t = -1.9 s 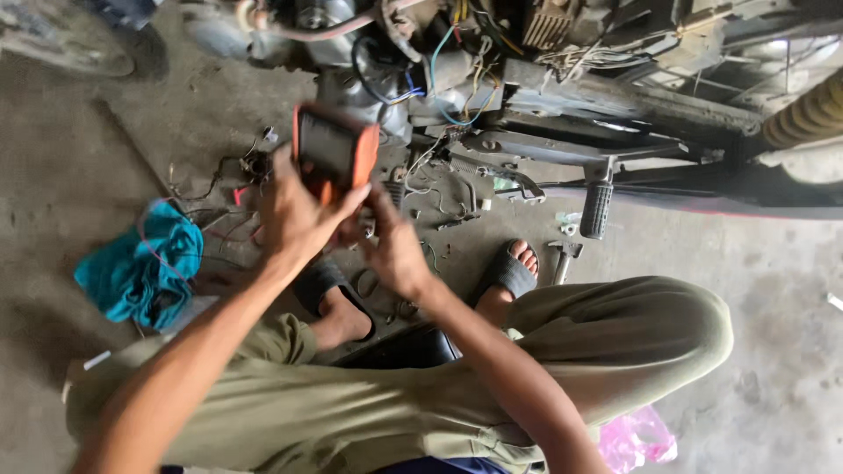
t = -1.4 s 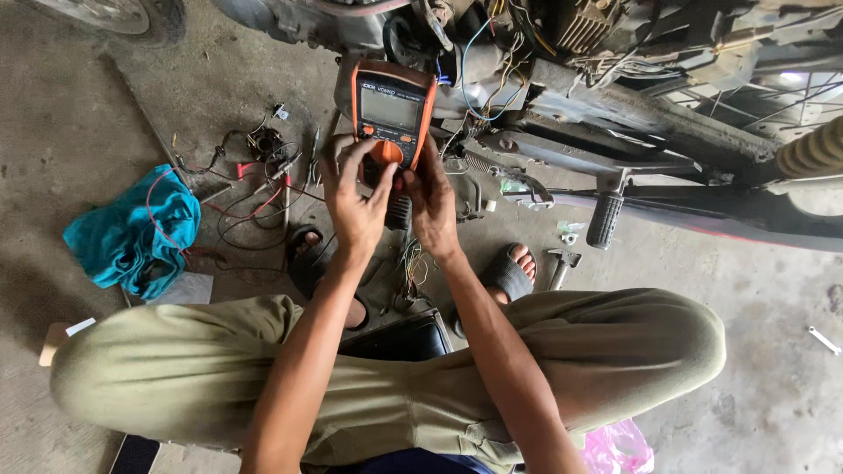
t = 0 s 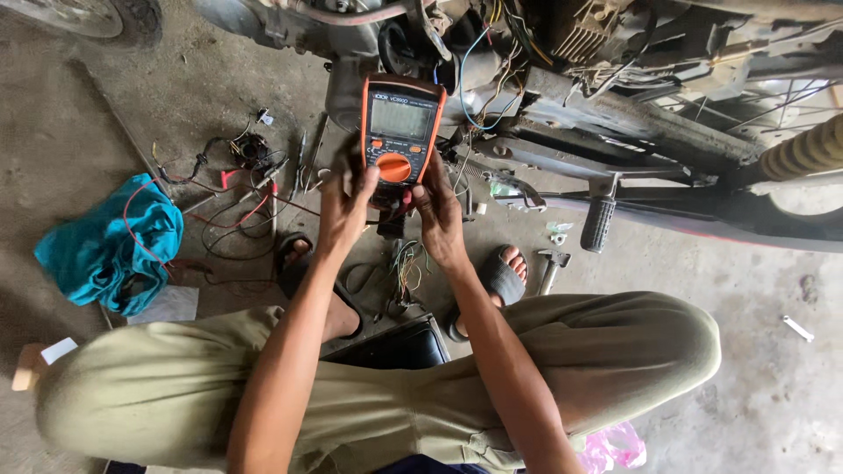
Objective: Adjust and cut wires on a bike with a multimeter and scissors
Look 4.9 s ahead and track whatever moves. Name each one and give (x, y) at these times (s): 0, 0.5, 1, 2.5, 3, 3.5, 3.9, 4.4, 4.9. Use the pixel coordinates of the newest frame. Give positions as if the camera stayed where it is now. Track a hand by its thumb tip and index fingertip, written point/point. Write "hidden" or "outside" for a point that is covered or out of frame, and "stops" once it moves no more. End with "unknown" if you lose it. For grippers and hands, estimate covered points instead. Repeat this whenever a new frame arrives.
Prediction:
orange digital multimeter: (398, 145) (397, 146) (389, 166) (395, 145) stops
thin white wire: (462, 161) (462, 161) (462, 161) (444, 170) (435, 167) (454, 169) (456, 174) (460, 171) (464, 180)
left hand: (379, 167)/(363, 129) (375, 174)/(368, 142) (366, 184)/(358, 159) (477, 230)/(481, 214) (532, 222)/(526, 201) (521, 230)/(522, 226) (491, 241)/(490, 239) (488, 236)/(484, 243) (493, 237)/(489, 247)
right hand: (411, 185)/(428, 143) (411, 192)/(423, 155) (406, 215)/(414, 179) (436, 232)/(432, 221) (480, 230)/(479, 232) (502, 240)/(516, 212) (515, 225)/(501, 216) (495, 224)/(494, 223) (498, 227)/(497, 226)

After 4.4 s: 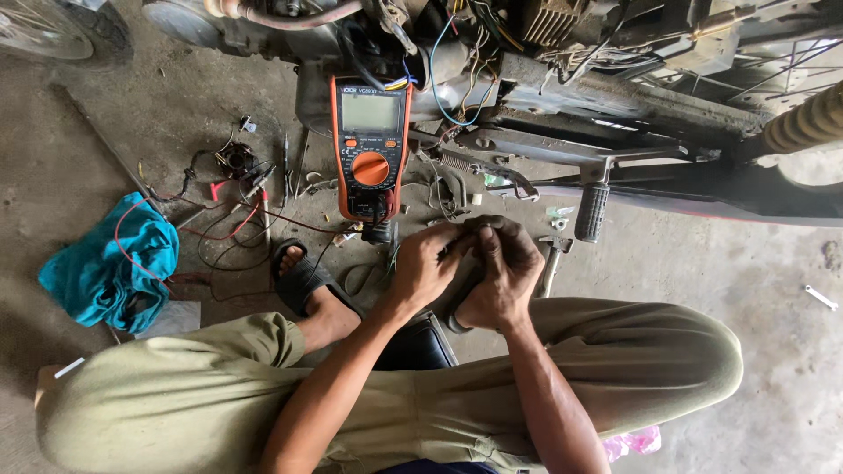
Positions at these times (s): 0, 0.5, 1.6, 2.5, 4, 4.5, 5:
thin white wire: (433, 174) (439, 182) (412, 175) stops
left hand: (474, 236)/(470, 244) (478, 237)/(476, 248) (385, 183)/(379, 169) (376, 163)/(374, 173) (380, 176)/(367, 157) (380, 176)/(368, 157) (369, 182)/(374, 164)
right hand: (478, 225)/(478, 224) (481, 228)/(481, 226) (507, 210)/(537, 206) (381, 223)/(398, 177) (383, 209)/(395, 165) (387, 210)/(400, 170) (383, 208)/(391, 168)

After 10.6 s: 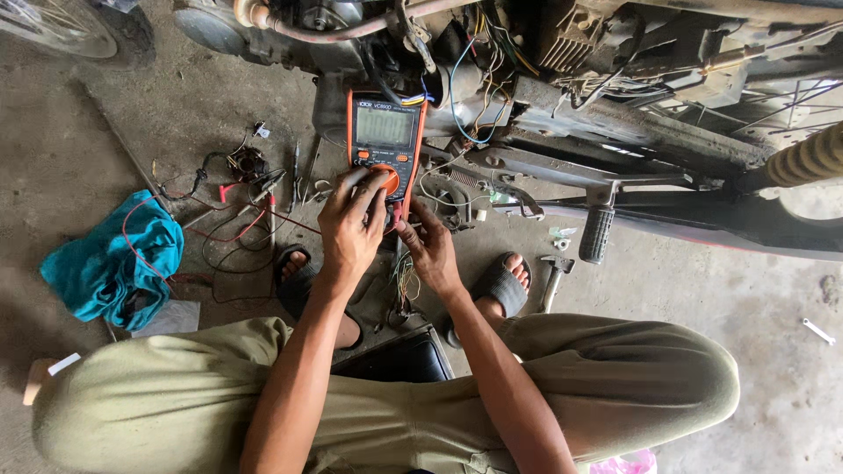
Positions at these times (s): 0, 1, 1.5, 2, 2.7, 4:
left hand: (385, 188)/(389, 173) (376, 177)/(369, 157) (372, 121)/(370, 93) (375, 117)/(374, 95) (374, 109)/(375, 97) (282, 136)/(323, 140)

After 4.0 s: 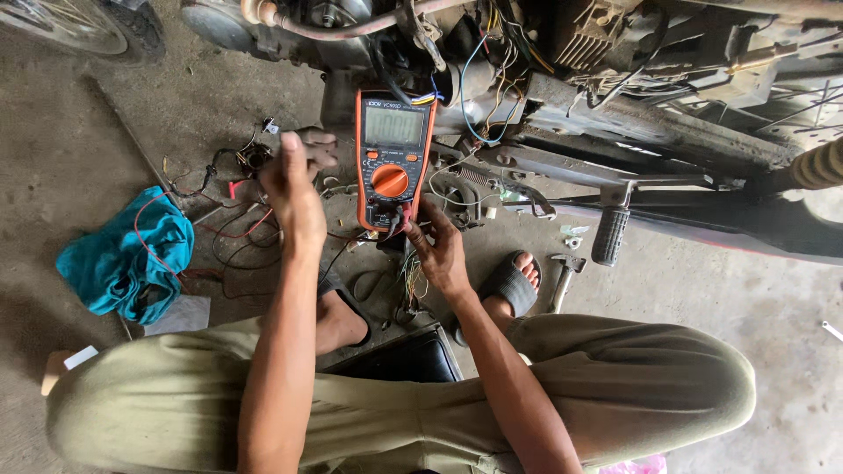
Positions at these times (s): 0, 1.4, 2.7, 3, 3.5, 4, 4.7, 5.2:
orange digital multimeter: (391, 158) (391, 158) (391, 158) (391, 157) (391, 157) (390, 157) (398, 157) (384, 177)
left hand: (288, 135)/(330, 139) (363, 95)/(333, 73) (365, 111)/(349, 84) (364, 109)/(352, 84) (367, 142)/(341, 101) (425, 141)/(336, 91) (399, 144)/(350, 93) (413, 146)/(379, 116)
right hand: (403, 223)/(413, 195) (406, 224)/(412, 195) (403, 223)/(409, 198) (403, 225)/(414, 196) (403, 224)/(411, 195) (403, 224)/(412, 197) (403, 226)/(416, 195) (415, 238)/(412, 227)

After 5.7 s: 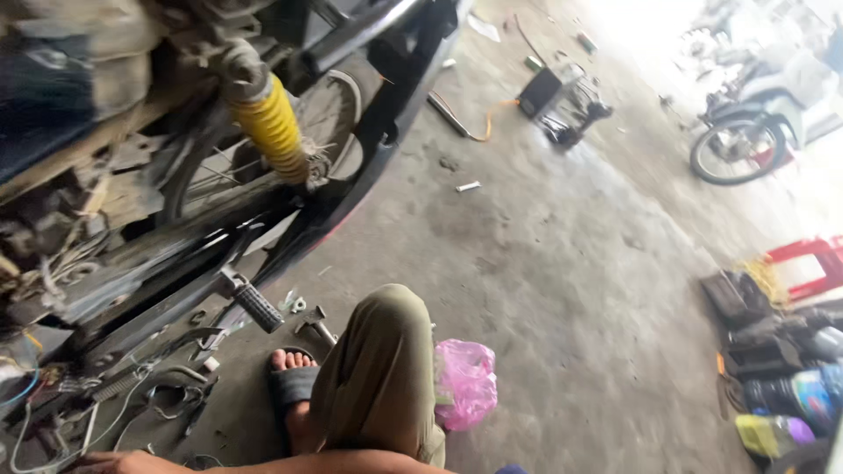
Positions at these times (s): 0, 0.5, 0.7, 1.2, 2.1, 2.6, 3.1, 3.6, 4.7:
thin white wire: (21, 441) (21, 441) (21, 441) (21, 441) (21, 441) outside outside outside outside

